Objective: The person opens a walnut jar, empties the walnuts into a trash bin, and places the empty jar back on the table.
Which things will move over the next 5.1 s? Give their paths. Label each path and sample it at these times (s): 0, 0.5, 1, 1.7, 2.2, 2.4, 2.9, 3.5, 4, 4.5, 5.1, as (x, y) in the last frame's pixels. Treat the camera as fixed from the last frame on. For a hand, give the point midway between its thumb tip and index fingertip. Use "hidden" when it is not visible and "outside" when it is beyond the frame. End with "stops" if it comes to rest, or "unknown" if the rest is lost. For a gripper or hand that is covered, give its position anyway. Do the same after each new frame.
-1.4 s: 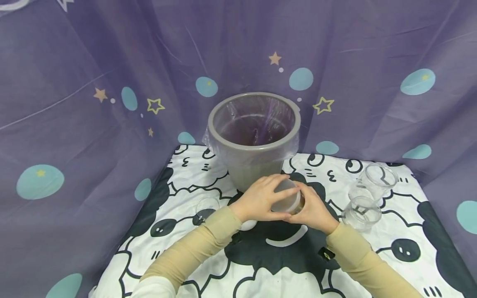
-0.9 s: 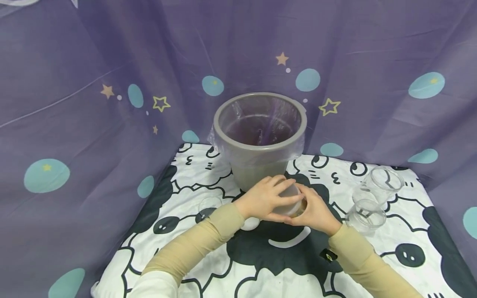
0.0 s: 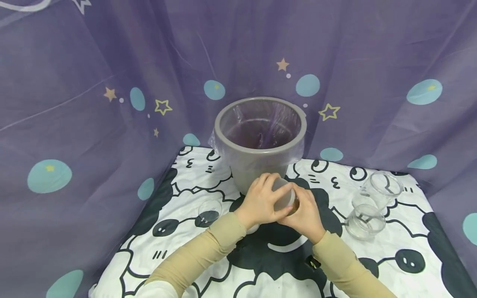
clear plastic jar: (288, 201) (292, 212) (291, 216) (292, 213) (293, 218) (293, 218) (294, 218) (293, 224) (294, 224) (296, 222) (297, 221)
translucent plastic jar lid: (281, 194) (282, 208) (279, 213) (281, 209) (281, 214) (281, 214) (281, 214) (280, 220) (280, 221) (283, 218) (285, 217)
bunch of walnuts: (297, 214) (299, 215) (297, 218) (299, 216) (299, 220) (298, 221) (298, 221) (298, 227) (298, 226) (301, 224) (301, 223)
left hand: (287, 196) (282, 221) (278, 221) (284, 204) (277, 222) (279, 222) (282, 216) (279, 230) (279, 228) (284, 223) (287, 217)
right hand: (276, 201) (281, 211) (280, 215) (281, 211) (281, 216) (282, 217) (282, 217) (282, 222) (282, 224) (285, 222) (286, 220)

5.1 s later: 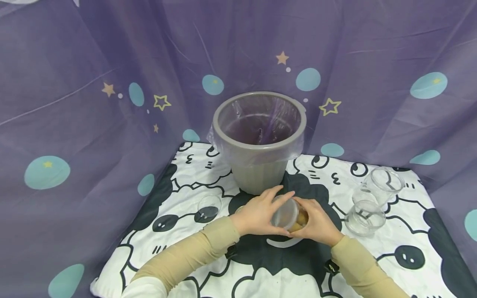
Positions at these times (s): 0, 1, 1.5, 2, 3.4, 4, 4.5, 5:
clear plastic jar: (296, 218) (295, 219) (295, 213) (300, 205) (324, 195) stops
translucent plastic jar lid: (284, 214) (282, 215) (276, 211) (261, 205) (276, 213) (285, 218) (282, 219) (280, 220)
bunch of walnuts: (300, 219) (299, 221) (296, 215) (299, 208) (321, 195) stops
left hand: (286, 213) (282, 222) (276, 216) (260, 205) (273, 212) (282, 218) (279, 216) (276, 218)
right hand: (285, 216) (284, 218) (286, 215) (295, 207) (317, 194) stops

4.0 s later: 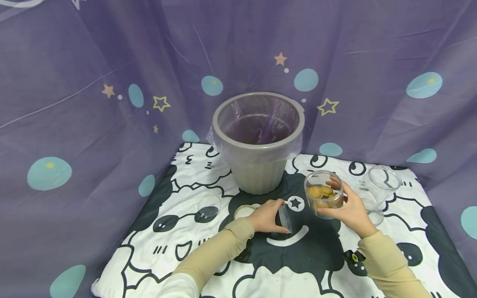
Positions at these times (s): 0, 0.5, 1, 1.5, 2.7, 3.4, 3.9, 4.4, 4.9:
left hand: (282, 217) (278, 216) (276, 217) (277, 220) (275, 213) (260, 195) (243, 163) (240, 147) (241, 144)

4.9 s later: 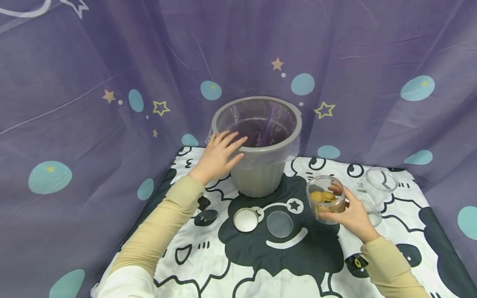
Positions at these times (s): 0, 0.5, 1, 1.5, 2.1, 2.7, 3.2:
clear plastic jar: (326, 199) (327, 188) (327, 159) (320, 135) (305, 121) (297, 117) (294, 117)
bunch of walnuts: (323, 199) (324, 189) (324, 160) (320, 140) (309, 126) (301, 124) (292, 125)
right hand: (320, 197) (321, 187) (320, 159) (314, 137) (304, 122) (295, 117) (291, 116)

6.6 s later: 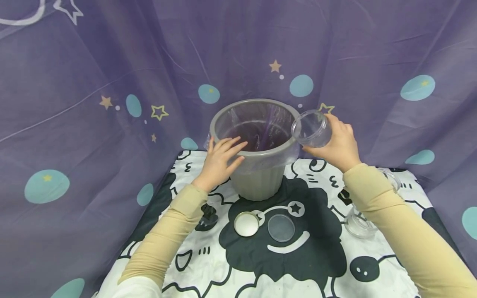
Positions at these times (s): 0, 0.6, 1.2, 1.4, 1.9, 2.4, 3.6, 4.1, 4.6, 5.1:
clear plastic jar: (312, 130) (321, 149) (326, 163) (326, 170) (322, 184) (319, 189) (323, 192) stops
right hand: (308, 132) (317, 147) (322, 161) (321, 167) (318, 182) (316, 186) (320, 191) (324, 192) (324, 188) (317, 177)

